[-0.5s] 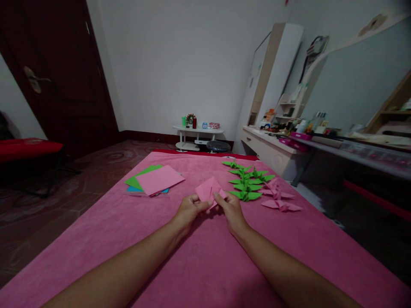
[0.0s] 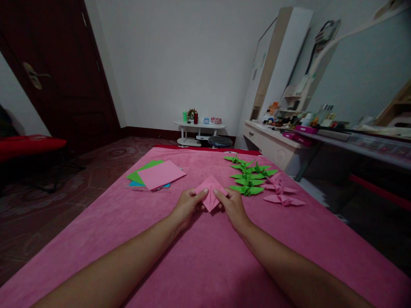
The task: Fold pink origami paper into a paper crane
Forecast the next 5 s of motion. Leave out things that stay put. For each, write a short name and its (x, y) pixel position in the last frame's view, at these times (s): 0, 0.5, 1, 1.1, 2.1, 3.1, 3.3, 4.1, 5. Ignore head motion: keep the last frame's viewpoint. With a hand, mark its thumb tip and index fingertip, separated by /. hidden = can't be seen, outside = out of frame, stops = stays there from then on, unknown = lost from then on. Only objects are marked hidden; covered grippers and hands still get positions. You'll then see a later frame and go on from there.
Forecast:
partly folded pink origami paper: (211, 192) (209, 198) (202, 190) (201, 189) (205, 209) (205, 212) (206, 212) (204, 210) (201, 208)
left hand: (210, 190)/(210, 198) (210, 195)/(210, 201) (203, 187)/(202, 192) (202, 187)/(202, 191) (199, 210)/(198, 194) (202, 209)/(203, 211) (205, 214)/(204, 213) (204, 213)/(200, 215) (202, 217)/(201, 215)
right hand: (216, 190)/(217, 202) (213, 196)/(217, 206) (203, 204)/(205, 205) (205, 199)/(208, 206) (214, 208)/(218, 208) (220, 210)/(213, 212) (220, 213)/(215, 214) (217, 215)/(214, 214) (189, 253)/(201, 206)

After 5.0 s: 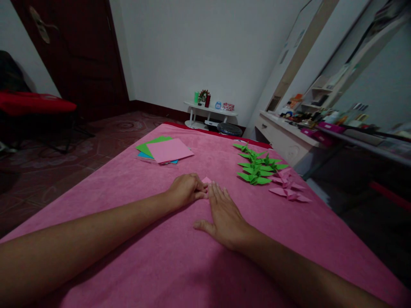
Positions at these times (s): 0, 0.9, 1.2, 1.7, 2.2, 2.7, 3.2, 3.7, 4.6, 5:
partly folded pink origami paper: (207, 187) (212, 189) (220, 154) (215, 167) (221, 166) (219, 173) (221, 178) (219, 166) (219, 169) (219, 170)
left hand: (207, 196)/(206, 194) (208, 195)/(210, 188) (216, 157)/(211, 154) (217, 168)/(212, 172) (224, 176)/(216, 179) (223, 175)/(217, 180) (218, 165)/(214, 182) (223, 173)/(220, 172) (213, 162)/(214, 173) (213, 161)/(213, 173)
right hand: (193, 224)/(208, 186) (217, 189)/(223, 187) (224, 160)/(227, 168) (218, 167)/(218, 169) (218, 167)/(219, 166) (221, 166)/(221, 172) (219, 169)/(216, 174) (220, 167)/(221, 166) (226, 163)/(220, 169) (219, 172)/(215, 171)

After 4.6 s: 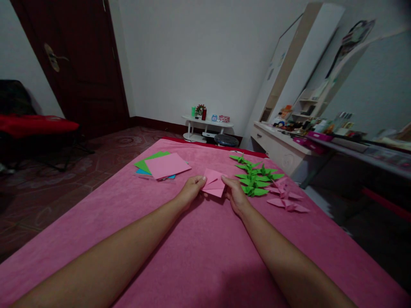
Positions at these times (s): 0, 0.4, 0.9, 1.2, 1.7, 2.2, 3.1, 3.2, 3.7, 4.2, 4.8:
partly folded pink origami paper: (215, 183) (215, 184) (215, 183) (217, 180) (216, 180) (217, 181) (217, 183) (215, 186) (213, 193) stops
left hand: (209, 177)/(210, 187) (208, 176)/(209, 188) (210, 178)/(210, 189) (214, 186)/(213, 190) (215, 190)/(215, 187) (216, 192)/(215, 187) (215, 192)/(217, 184) (214, 192)/(213, 177) (209, 201)/(207, 195) (209, 200)/(206, 197) (205, 200)/(208, 201)
right hand: (221, 177)/(216, 183) (215, 186)/(211, 185) (214, 184)/(215, 184) (221, 179)/(225, 170) (223, 179)/(223, 168) (230, 175)/(228, 176) (217, 186)/(217, 182) (217, 189)/(215, 183) (216, 201)/(211, 192) (218, 202)/(215, 196) (221, 202)/(214, 203)

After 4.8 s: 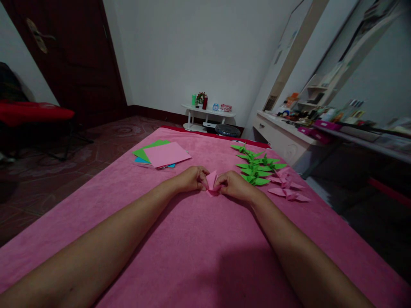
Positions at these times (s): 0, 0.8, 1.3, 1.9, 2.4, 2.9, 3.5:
right hand: (221, 190)/(214, 192) (220, 189)/(222, 191) (222, 192)/(223, 191) (220, 192)/(219, 188) (219, 192)/(219, 190) (219, 193)/(219, 194) (222, 191)/(214, 192)

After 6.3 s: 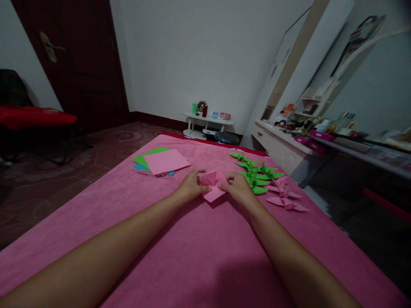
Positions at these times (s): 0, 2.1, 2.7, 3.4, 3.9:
left hand: (211, 190)/(207, 173) (217, 185)/(215, 182) (214, 182)/(214, 185) (213, 183)/(213, 182) unknown

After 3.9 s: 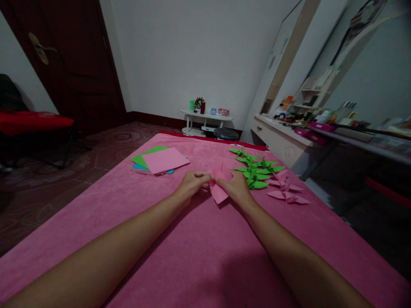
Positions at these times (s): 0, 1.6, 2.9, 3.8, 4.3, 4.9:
partly folded pink origami paper: (220, 183) (219, 185) (235, 169) (223, 181) (220, 177) (224, 177)

